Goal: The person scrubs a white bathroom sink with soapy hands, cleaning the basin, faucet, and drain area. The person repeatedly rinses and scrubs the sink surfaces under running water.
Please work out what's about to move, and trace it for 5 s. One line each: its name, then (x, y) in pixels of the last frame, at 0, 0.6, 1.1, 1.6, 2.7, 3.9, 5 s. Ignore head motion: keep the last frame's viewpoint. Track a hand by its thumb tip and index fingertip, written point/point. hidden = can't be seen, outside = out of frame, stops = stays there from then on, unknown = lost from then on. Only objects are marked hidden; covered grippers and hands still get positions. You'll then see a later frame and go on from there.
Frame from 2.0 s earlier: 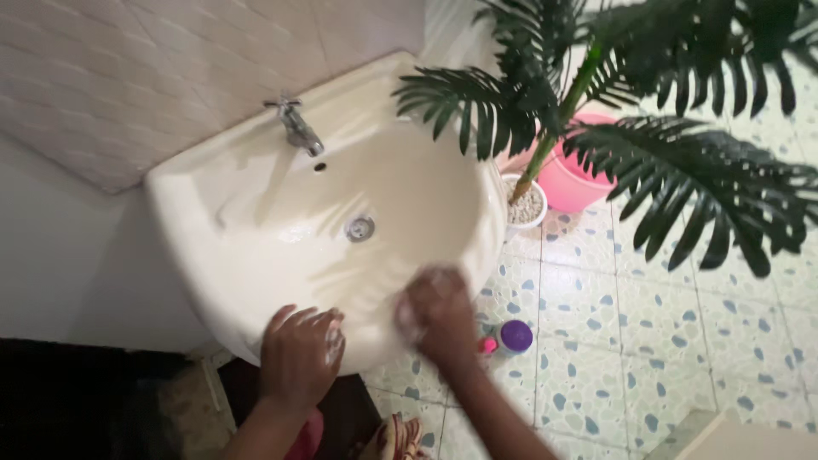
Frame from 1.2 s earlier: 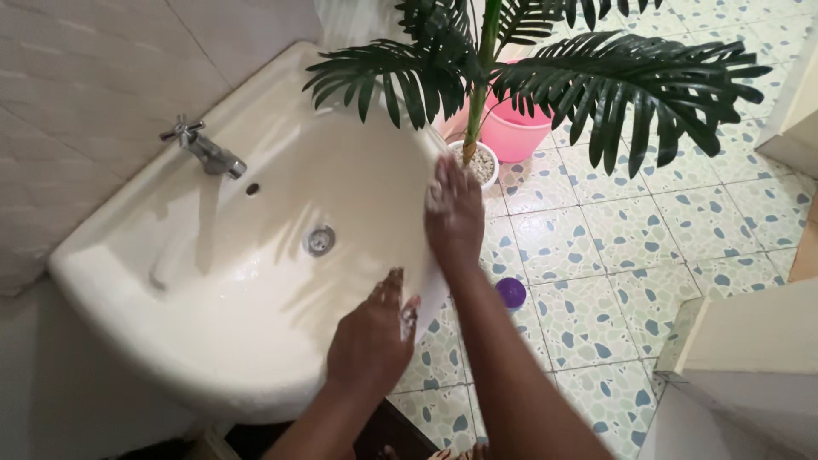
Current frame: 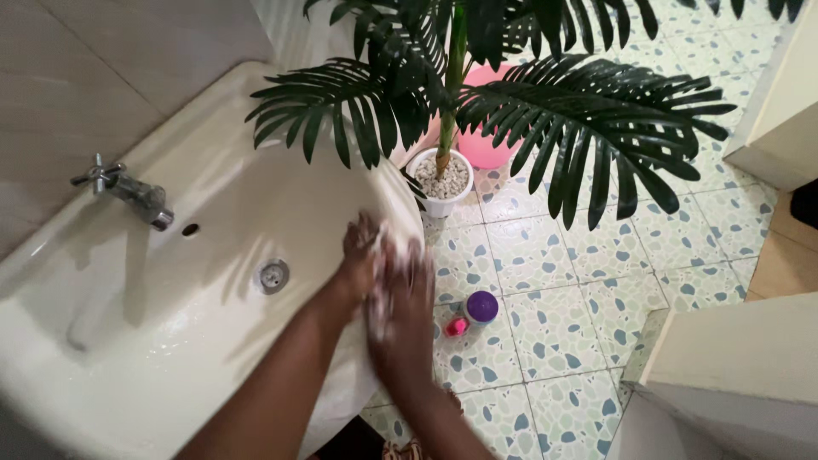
pink soapy cloth: (381, 291) (427, 273) hidden hidden (367, 253) hidden hidden
left hand: (379, 231)/(377, 223) (367, 218)/(366, 202) (421, 232)/(370, 205) (418, 224)/(363, 203) (223, 399)/(211, 433) (116, 393)/(98, 361) (185, 229)/(204, 226)
right hand: (379, 288)/(390, 249) (424, 251)/(429, 223) (326, 143)/(329, 125) (330, 113)/(322, 98) (366, 261)/(365, 248) (280, 386)/(263, 373) (184, 239)/(187, 222)

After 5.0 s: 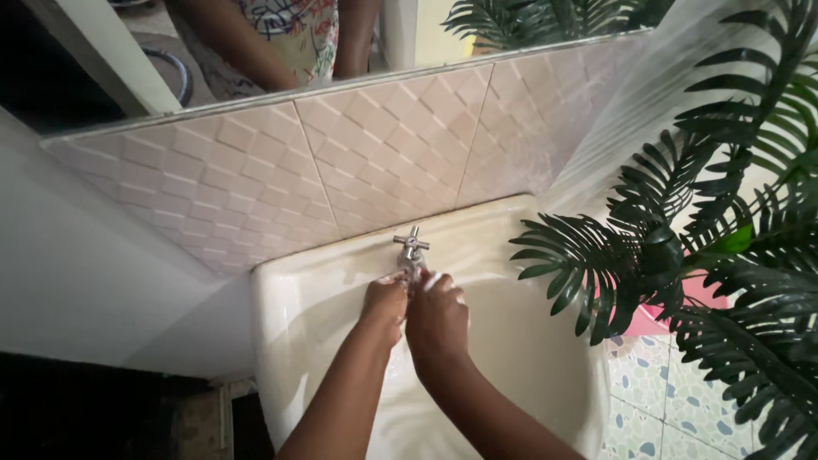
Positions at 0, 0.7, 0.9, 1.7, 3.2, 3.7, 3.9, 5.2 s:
pink soapy cloth: hidden (461, 316) (454, 315) (425, 313) (427, 340) (434, 327) (431, 339) (435, 322)
left hand: (408, 276)/(418, 278) (407, 276)/(411, 281) (405, 271)/(405, 278) (418, 265)/(425, 270) (423, 273)/(420, 288) (437, 286)/(429, 295) (442, 285)/(431, 295) (445, 288)/(429, 300)
right hand: (426, 302)/(434, 288) (424, 297)/(438, 283) (411, 286)/(430, 277) (409, 308)/(423, 301) (443, 318)/(436, 319) (454, 307)/(446, 304) (453, 309)/(440, 311) (449, 307)/(429, 314)

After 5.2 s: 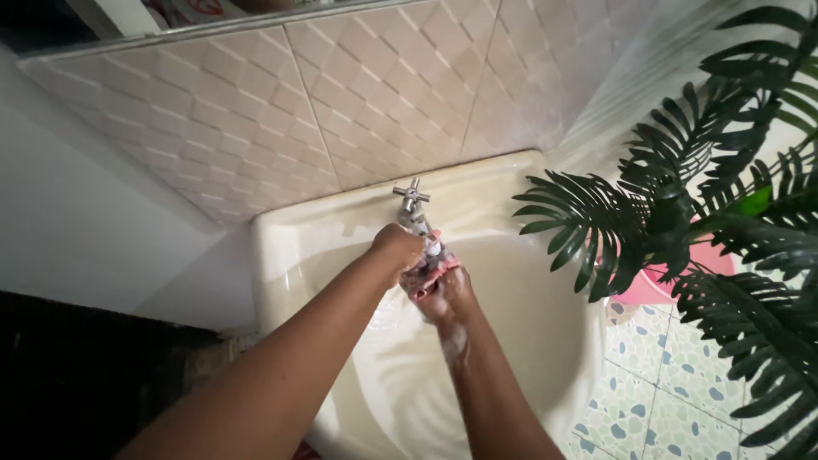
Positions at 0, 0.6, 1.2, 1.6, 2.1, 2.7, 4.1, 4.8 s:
pink soapy cloth: (429, 275) (425, 284) (434, 272) (434, 259) (435, 240) (421, 260) (407, 213) hidden
left hand: (441, 241)/(424, 253) (441, 239)/(429, 253) (440, 234)/(429, 250) (413, 237)/(423, 244) (400, 228)/(422, 230) (419, 215)/(413, 227) (395, 203)/(410, 204) (432, 196)/(412, 188)
right hand: (444, 261)/(424, 266) (443, 257)/(427, 259) (437, 246)/(429, 246) (409, 262)/(426, 229) (408, 267)/(410, 230) (406, 244)/(410, 257) (414, 194)/(414, 178) (418, 234)/(427, 221)

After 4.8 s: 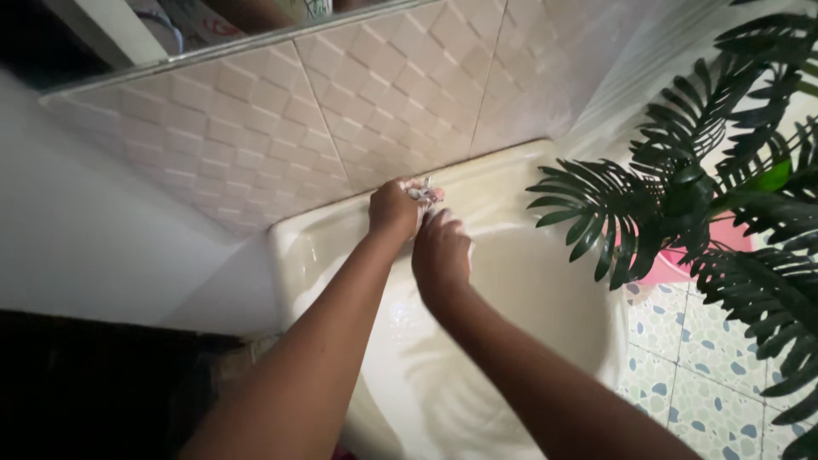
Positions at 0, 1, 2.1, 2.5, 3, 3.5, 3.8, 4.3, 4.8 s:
pink soapy cloth: hidden (447, 241) (428, 226) (417, 246) (418, 229) (418, 223) (415, 207) (435, 240) (482, 209)
left hand: (441, 199)/(419, 192) (435, 200)/(412, 204) (412, 212)/(415, 219) (390, 226)/(402, 222) (413, 222)/(411, 218) (408, 209)/(413, 201) (419, 213)/(414, 188) (422, 241)/(419, 227) (417, 234)/(429, 224)
right hand: (429, 238)/(438, 224) (458, 226)/(454, 214) (429, 237)/(419, 226) (435, 225)/(421, 214) (431, 197)/(433, 186) (433, 197)/(432, 181) (435, 197)/(433, 181) (430, 218)/(441, 192) (468, 208)/(476, 203)

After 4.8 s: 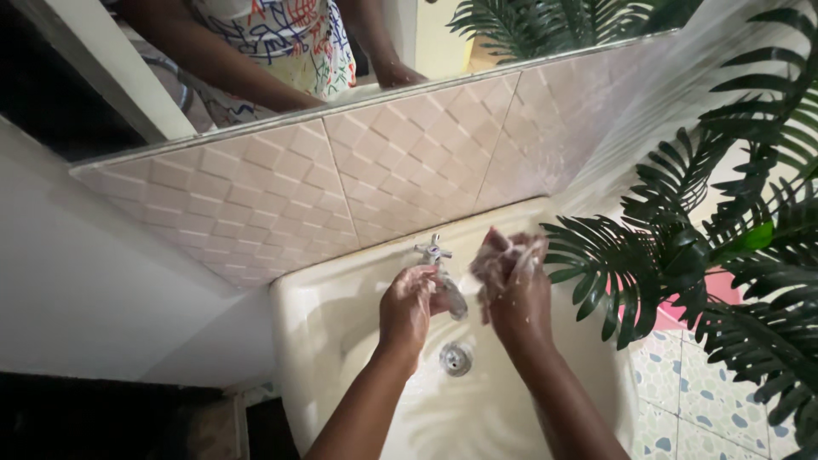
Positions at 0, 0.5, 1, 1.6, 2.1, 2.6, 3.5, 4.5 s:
pink soapy cloth: (496, 262) (442, 269) (444, 291) (460, 333) (449, 314) (452, 298) (443, 288) (459, 274)
left hand: (430, 282)/(441, 272) (421, 275)/(434, 281) (434, 274)/(440, 276) (450, 285)/(434, 287) (455, 297)/(455, 298) (442, 296)/(439, 293) (431, 298)/(423, 276) (413, 278)/(416, 273)
right hand: (483, 261)/(490, 255) (438, 293)/(438, 282) (449, 298)/(448, 288) (470, 317)/(456, 301) (449, 322)/(440, 303) (456, 303)/(450, 297) (469, 271)/(465, 269) (460, 268)/(464, 267)

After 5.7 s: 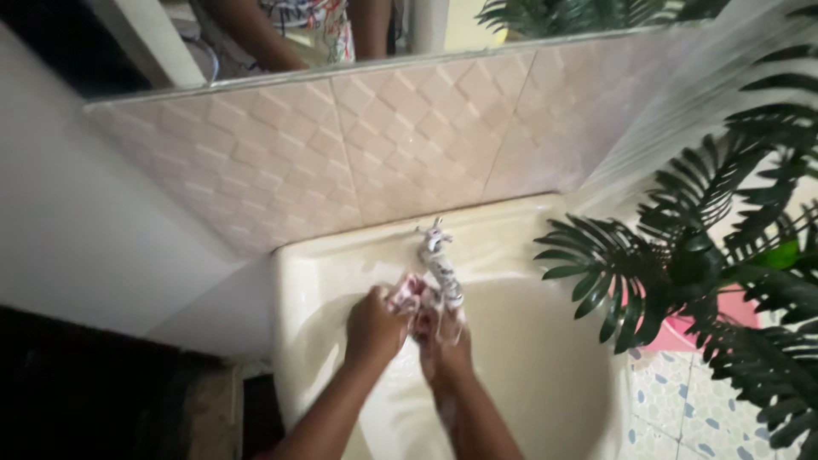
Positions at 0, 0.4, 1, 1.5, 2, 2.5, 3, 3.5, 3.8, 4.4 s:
pink soapy cloth: (414, 302) (401, 245) (406, 238) (414, 260) (421, 266) (404, 264) (465, 323) (419, 265) (422, 268) (427, 277)
left hand: (409, 304)/(389, 300) (406, 250)/(399, 236) (399, 244)/(404, 235) (416, 277)/(411, 252) (415, 283)/(408, 261) (391, 274)/(398, 265) (432, 314)/(435, 299) (407, 252)/(416, 253) (411, 256)/(422, 261) (413, 260)/(403, 266)
right hand: (430, 295)/(419, 289) (474, 286)/(463, 274) (463, 273)/(460, 261) (474, 262)/(476, 250) (486, 280)/(487, 268) (479, 288)/(477, 280) (475, 313)/(474, 301) (429, 280)/(418, 256) (425, 272)/(434, 262) (420, 256)/(423, 263)

